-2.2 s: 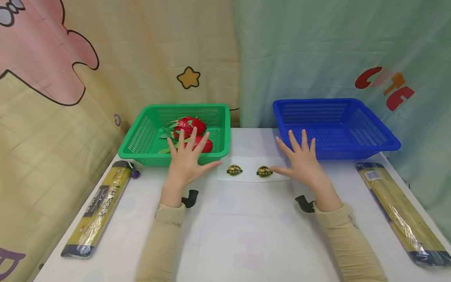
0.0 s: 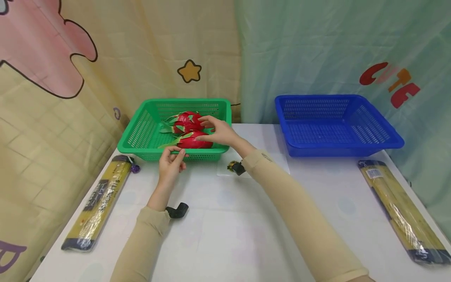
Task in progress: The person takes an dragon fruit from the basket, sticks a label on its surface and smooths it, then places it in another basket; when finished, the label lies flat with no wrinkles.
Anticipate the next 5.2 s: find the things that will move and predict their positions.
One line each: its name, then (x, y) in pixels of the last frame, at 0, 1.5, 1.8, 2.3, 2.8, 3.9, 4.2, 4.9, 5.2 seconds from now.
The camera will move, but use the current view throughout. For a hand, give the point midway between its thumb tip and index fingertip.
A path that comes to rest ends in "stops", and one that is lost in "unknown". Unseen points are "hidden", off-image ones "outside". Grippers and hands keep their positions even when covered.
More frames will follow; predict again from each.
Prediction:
red dragon fruit: (195, 141) (194, 141) (194, 141) (197, 141) (198, 130) (249, 181) (249, 193) (250, 195) (250, 197)
left hand: (179, 150) (180, 150) (181, 151) (180, 150) (180, 151) (221, 167) (240, 191) (242, 193) (242, 195)
right hand: (195, 128) (187, 137) (187, 137) (190, 137) (195, 122) (250, 176) (247, 190) (256, 192) (256, 193)

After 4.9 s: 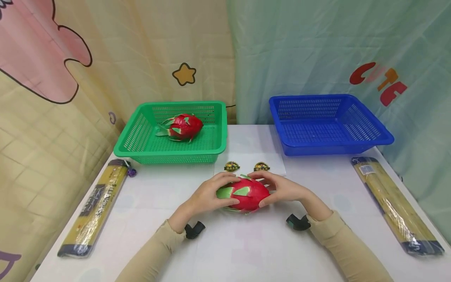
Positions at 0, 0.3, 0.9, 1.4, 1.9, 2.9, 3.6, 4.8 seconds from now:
black and gold label sticker: (261, 167) (261, 167) (261, 167) (261, 167) (261, 167) (263, 164) (257, 188) (252, 197)
left hand: (239, 192) (239, 194) (212, 174) (215, 179) (216, 181) (214, 175) (242, 192) (247, 195)
right hand: (252, 190) (253, 192) (268, 163) (268, 164) (266, 167) (267, 164) (260, 186) (247, 188)

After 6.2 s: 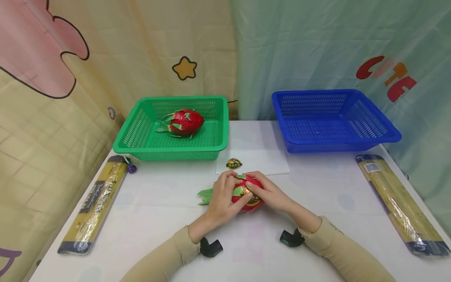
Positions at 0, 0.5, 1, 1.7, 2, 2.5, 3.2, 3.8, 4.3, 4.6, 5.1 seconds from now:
left hand: (245, 190) (243, 188) (243, 187) (246, 190) (248, 193) (248, 199) (247, 196) (245, 195) stops
right hand: (243, 181) (246, 180) (247, 189) (247, 194) (249, 193) (252, 192) (251, 188) (253, 191) (250, 193) stops

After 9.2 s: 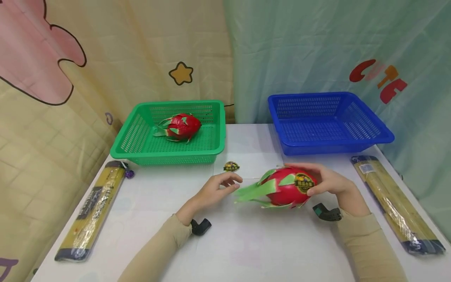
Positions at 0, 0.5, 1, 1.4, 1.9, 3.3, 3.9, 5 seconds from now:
red dragon fruit: (288, 187) (319, 120) (306, 125) (302, 129) stops
black and gold label sticker: (304, 183) (326, 121) (306, 123) (302, 128) (302, 132) stops
left hand: (239, 184) (275, 153) (284, 139) (285, 139) (277, 139) (179, 112) (180, 116) (176, 114)
right hand: (295, 179) (328, 115) (309, 118) (304, 125) (305, 119) (219, 145) stops

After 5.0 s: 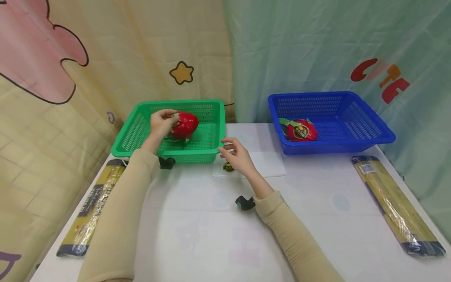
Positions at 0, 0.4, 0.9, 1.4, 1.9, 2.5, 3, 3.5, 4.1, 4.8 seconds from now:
red dragon fruit: (181, 125) (181, 111) (234, 144) (255, 185) (250, 195) (247, 195) (248, 194) stops
left hand: (176, 113) (170, 99) (221, 136) (240, 179) (239, 197) (241, 201) (241, 195) (237, 191) (234, 190) (211, 169)
right hand: (218, 144) (224, 140) (248, 146) (266, 181) (262, 195) (263, 193) (261, 192) (262, 189) (263, 187) (270, 161)

